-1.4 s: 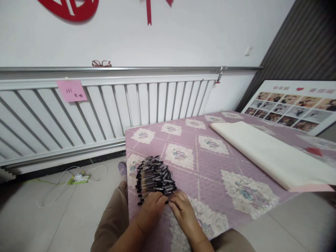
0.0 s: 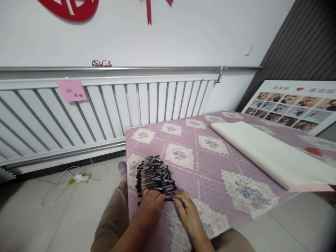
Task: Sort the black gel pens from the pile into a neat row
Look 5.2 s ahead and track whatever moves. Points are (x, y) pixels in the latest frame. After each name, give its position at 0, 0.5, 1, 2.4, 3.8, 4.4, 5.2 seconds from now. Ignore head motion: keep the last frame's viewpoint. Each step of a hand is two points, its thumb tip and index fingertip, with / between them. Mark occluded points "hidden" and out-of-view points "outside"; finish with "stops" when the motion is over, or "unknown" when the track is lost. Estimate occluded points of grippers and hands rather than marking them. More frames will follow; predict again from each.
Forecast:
right hand: (175, 198)/(173, 200) (174, 198)/(173, 197) (174, 198)/(172, 197) (174, 198)/(172, 198) (173, 182)/(171, 177) (180, 185)/(177, 182) (180, 200)/(177, 194)

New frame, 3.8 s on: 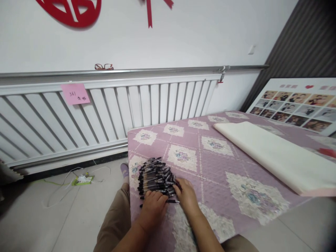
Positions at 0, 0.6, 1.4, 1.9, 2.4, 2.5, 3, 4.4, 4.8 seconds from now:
black gel pen: (161, 200) (160, 198) (164, 200) (164, 202) (163, 203) (164, 203) (194, 194) (199, 176) (199, 177)
right hand: (175, 184)/(173, 180) (182, 188)/(179, 184) (183, 203)/(180, 197) (180, 205)/(176, 200) (178, 205)/(174, 203) (179, 205)/(175, 202) (207, 195)/(205, 190) (194, 178)/(197, 173) (196, 179)/(198, 172)

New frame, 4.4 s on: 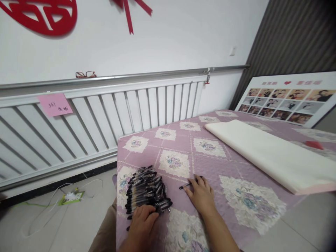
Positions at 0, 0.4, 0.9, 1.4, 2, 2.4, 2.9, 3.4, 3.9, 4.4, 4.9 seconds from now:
black gel pen: hidden hidden hidden (148, 215) (146, 220) (146, 219) (146, 220) (148, 222) (149, 223) stops
left hand: (156, 219)/(159, 215) (154, 217)/(157, 211) (149, 213)/(153, 210) (149, 220)/(151, 218) (153, 222)/(153, 221) (152, 220)/(153, 220) (152, 220)/(153, 221) (153, 221)/(155, 221) (153, 222)/(155, 222) (154, 224)/(155, 223) (154, 224)/(156, 224)
right hand: (186, 186)/(189, 180) (188, 187)/(190, 179) (170, 207)/(167, 205) (169, 206)/(167, 208) (168, 209)/(168, 210) (168, 215)/(167, 215) (166, 221)/(164, 220) (169, 218)/(165, 217) (168, 223)/(164, 223) (167, 226)/(162, 224) (165, 226)/(162, 225)

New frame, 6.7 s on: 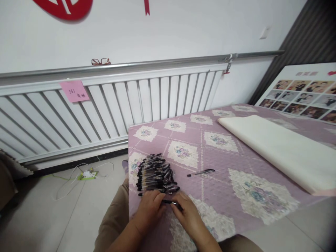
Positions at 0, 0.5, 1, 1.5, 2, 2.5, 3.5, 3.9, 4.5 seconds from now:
right hand: (173, 204)/(169, 202) (172, 202)/(170, 205) (173, 203)/(173, 206) (173, 203)/(172, 203) (173, 203)/(172, 205) (173, 203)/(172, 202) (177, 195)/(174, 184) (179, 195)/(176, 193) (184, 199)/(181, 198)

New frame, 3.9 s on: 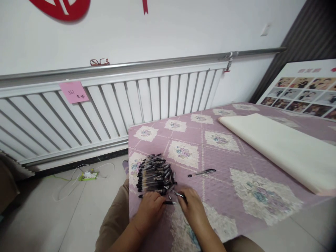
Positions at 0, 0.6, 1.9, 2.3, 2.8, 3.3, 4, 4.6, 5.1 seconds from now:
black gel pen: (159, 201) (161, 201) (162, 200) (161, 201) (161, 202) (197, 190) (206, 178) stops
right hand: (180, 196)/(177, 194) (185, 200)/(181, 199) (177, 202)/(174, 200) (176, 203)/(173, 202) (174, 204)/(171, 203) (209, 191)/(206, 186) (217, 180)/(223, 175) (203, 179)/(215, 170) (204, 177)/(216, 170)

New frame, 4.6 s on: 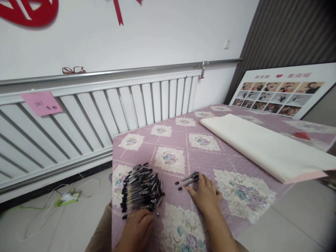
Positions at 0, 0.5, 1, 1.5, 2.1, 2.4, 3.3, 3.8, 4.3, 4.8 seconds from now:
black gel pen: hidden hidden (141, 209) (141, 213) (141, 216) (142, 214) (146, 219) stops
left hand: (151, 221)/(154, 219) (148, 218)/(151, 212) (141, 213)/(145, 209) (144, 215)/(147, 212) (145, 217)/(148, 216) (146, 218)/(151, 212) (150, 221)/(153, 218) stops
right hand: (189, 184)/(200, 173) (189, 182)/(200, 173) (160, 208)/(159, 210) (163, 211)/(161, 213) (167, 205)/(163, 203) (165, 205)/(165, 204) (162, 217)/(158, 216) (160, 218)/(158, 216) (159, 219)/(158, 221) (158, 219)/(157, 221)

